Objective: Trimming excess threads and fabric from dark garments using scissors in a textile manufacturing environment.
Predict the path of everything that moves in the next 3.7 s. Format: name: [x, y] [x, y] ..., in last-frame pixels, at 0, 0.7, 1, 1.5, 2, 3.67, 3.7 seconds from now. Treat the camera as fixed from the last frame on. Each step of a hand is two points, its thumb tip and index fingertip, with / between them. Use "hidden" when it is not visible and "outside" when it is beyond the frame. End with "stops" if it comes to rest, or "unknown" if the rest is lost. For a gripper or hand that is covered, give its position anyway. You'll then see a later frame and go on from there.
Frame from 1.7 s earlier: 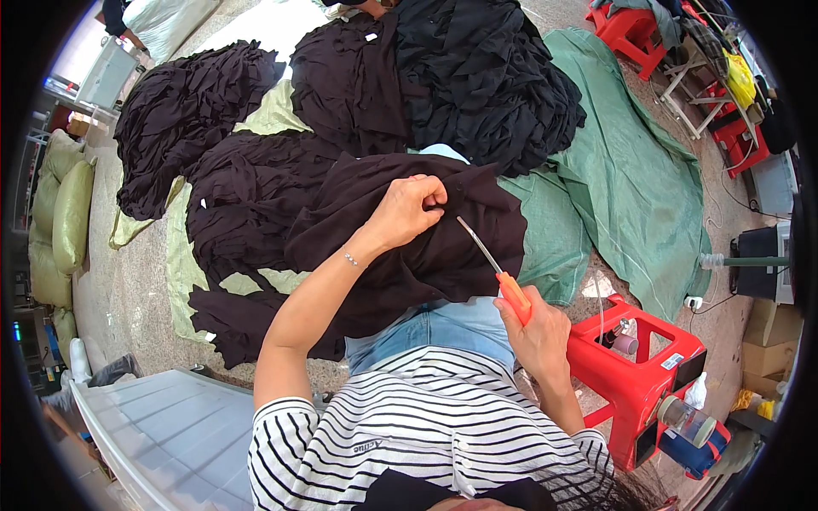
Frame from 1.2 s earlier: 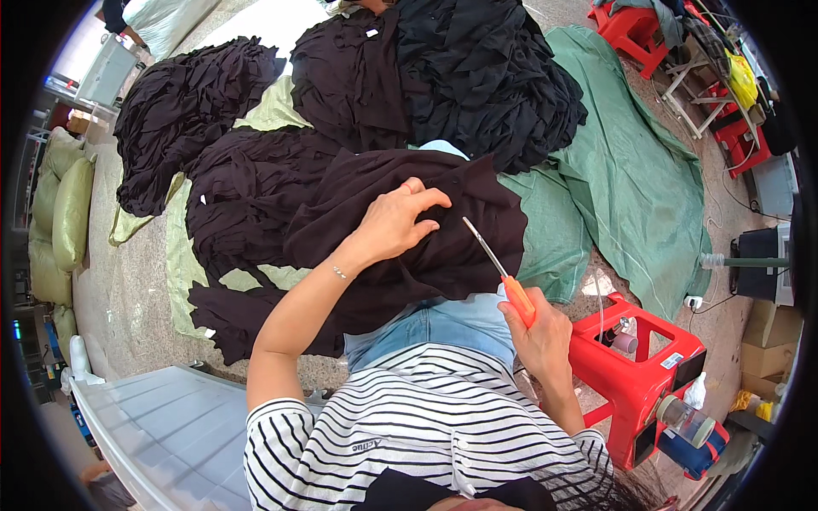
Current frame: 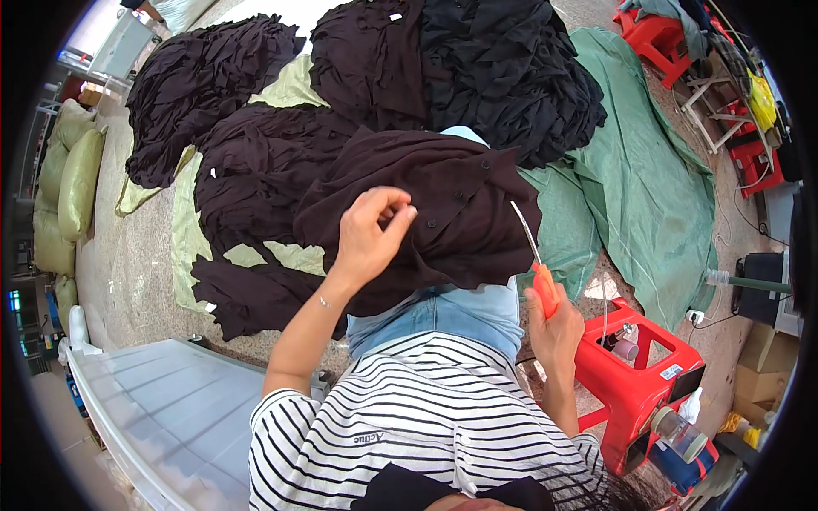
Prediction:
orange spray gun with thin metal nozzle: [543, 285] [529, 287] [525, 290] [515, 316] [477, 330] [593, 296] [598, 295]
left hand: [411, 213]/[406, 199] [426, 232]/[419, 225] [431, 221]/[433, 201] [426, 239]/[402, 242] [424, 227]/[400, 225] [498, 224]/[498, 217] [501, 225]/[499, 222]
right hand: [525, 290]/[541, 291] [512, 296]/[530, 295] [503, 298]/[524, 286] [495, 322]/[515, 305] [461, 342]/[485, 335] [575, 287]/[590, 280] [580, 286]/[594, 279]

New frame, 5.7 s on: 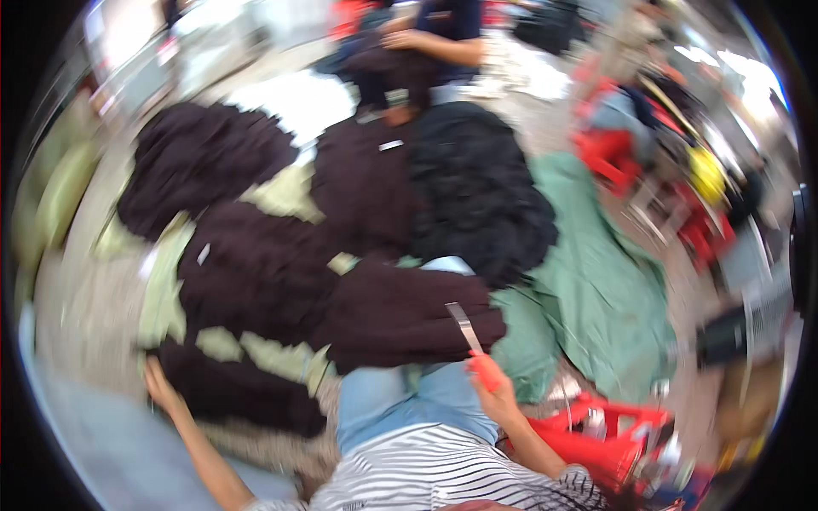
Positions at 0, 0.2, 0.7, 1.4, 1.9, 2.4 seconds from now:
orange spray gun with thin metal nozzle: [483, 369] [464, 377] [426, 377] stops
left hand: [149, 369]/[149, 366] [245, 369]/[247, 371] [335, 210]/[336, 203] [393, 253]/[382, 259] stops
right hand: [468, 377]/[466, 361] [462, 379]/[468, 360] [441, 375]/[445, 353] stops

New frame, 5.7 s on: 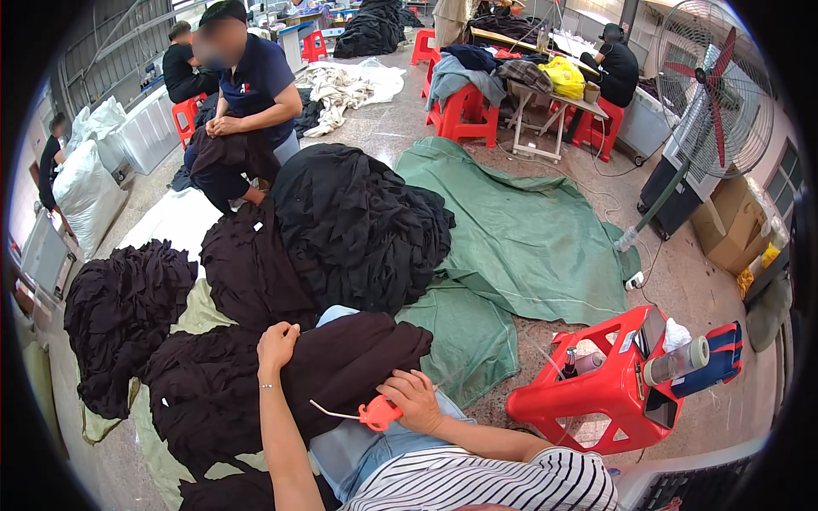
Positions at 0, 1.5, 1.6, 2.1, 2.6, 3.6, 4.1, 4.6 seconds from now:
orange spray gun with thin metal nozzle: [377, 413] hidden [377, 413] [378, 413] [378, 413] [383, 413] [474, 345] [451, 318]
dark brown buttoned garment: [348, 359] [348, 359] [348, 359] [348, 359] [348, 359] [348, 359] [344, 380] [341, 377]
left hand: [296, 326]/[293, 334] [296, 326]/[292, 333] [296, 325]/[292, 334] [295, 326]/[292, 334] [295, 326]/[292, 334] [296, 322]/[292, 333] [299, 381]/[283, 388] [362, 431]/[338, 408]

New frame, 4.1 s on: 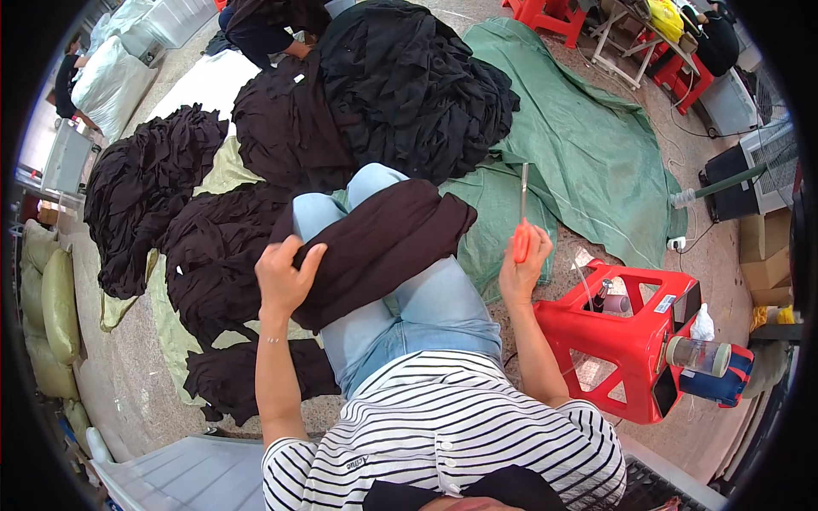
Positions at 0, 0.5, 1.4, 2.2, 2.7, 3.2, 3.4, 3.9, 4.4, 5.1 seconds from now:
orange spray gun with thin metal nozzle: [521, 240] [500, 203] [506, 218] [584, 211] [611, 173] [480, 155] [482, 198] [396, 289] [377, 292] [502, 279]
dark brown buttoned garment: [371, 249] [368, 244] [379, 266] [373, 261] [363, 304] [374, 254] [358, 245] stops
left hand: [320, 245]/[301, 253] [380, 312]/[359, 281] [342, 347]/[316, 318] [335, 326]/[332, 316] [287, 337]/[277, 352] [322, 251]/[304, 239] [373, 257]/[358, 235] [436, 307]/[392, 256] [426, 302]/[382, 266] [334, 262]/[331, 256]
right hand: [513, 240]/[526, 223] [491, 209]/[500, 201] [493, 226]/[497, 219] [546, 219]/[583, 176] [572, 174]/[588, 143] [470, 170]/[468, 147] [470, 218]/[451, 194] [411, 305]/[399, 270] [399, 312]/[379, 270] [497, 296]/[500, 267]

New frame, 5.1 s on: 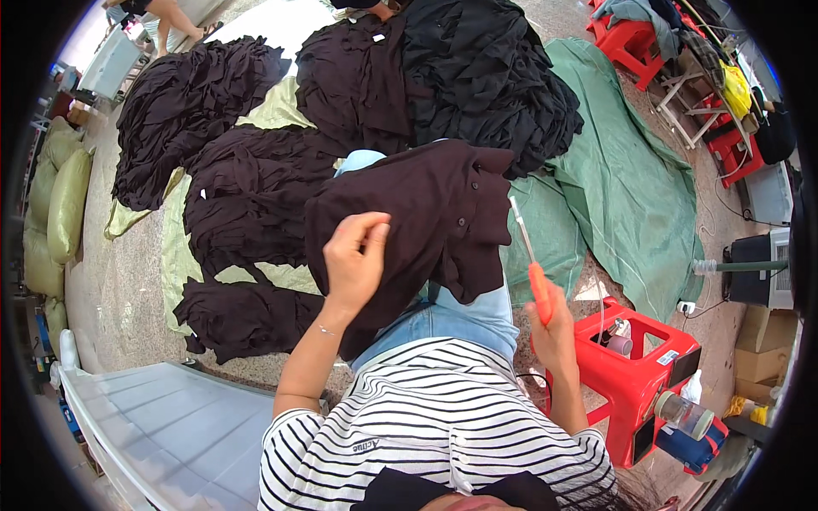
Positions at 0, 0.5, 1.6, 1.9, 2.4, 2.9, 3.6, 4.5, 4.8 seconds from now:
orange spray gun with thin metal nozzle: [538, 289] [513, 316] [520, 295] [527, 279] [520, 277] [540, 283] [518, 305] [548, 300] [528, 306]
left hand: [384, 226]/[384, 219] [452, 228]/[459, 219] [459, 209]/[458, 201] [462, 194]/[468, 182] [457, 193]/[458, 185] [443, 258]/[464, 253] [466, 200]/[453, 200] [476, 219]/[479, 204] [476, 192]/[469, 198]
right hand: [530, 304]/[539, 277] [499, 330]/[516, 312] [503, 308]/[526, 301] [511, 294]/[535, 289] [504, 288]/[526, 288] [521, 293]/[542, 283] [501, 320]/[523, 310] [528, 311]/[548, 307] [513, 317]/[534, 316]

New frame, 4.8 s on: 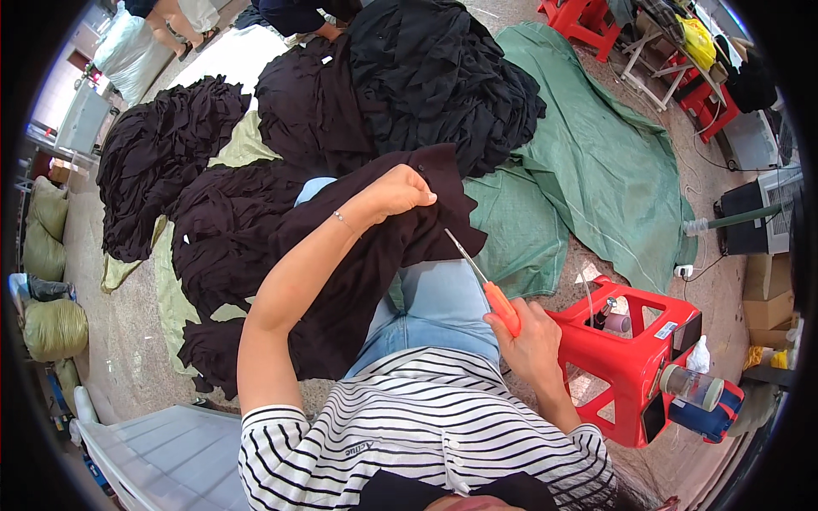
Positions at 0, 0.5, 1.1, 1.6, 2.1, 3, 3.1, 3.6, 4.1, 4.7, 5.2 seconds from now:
orange spray gun with thin metal nozzle: [500, 304] [497, 297] [558, 263] [571, 223] [561, 203] [529, 228] [518, 220] [510, 212] [491, 166] [510, 133] [553, 183]
dark brown buttoned garment: [374, 240] [372, 241] [347, 238] [322, 262] [175, 309] hidden hidden hidden hidden hidden hidden
dark brown garment: hidden hidden hidden hidden [378, 234] [378, 234] [378, 234] [387, 275] [403, 274] [404, 263] [385, 201]
left hand: [433, 199]/[428, 206] [431, 199]/[422, 209] [473, 193]/[467, 178] [449, 201]/[441, 183] unknown
right hand: [486, 318]/[508, 314] [483, 311]/[505, 305] [547, 272]/[553, 263] [519, 201]/[525, 196] [538, 210]/[548, 203] [511, 233]/[521, 234] [503, 225]/[511, 225] [494, 215]/[502, 213] [473, 180]/[477, 172] [490, 164]/[493, 112] [524, 203]/[532, 173]

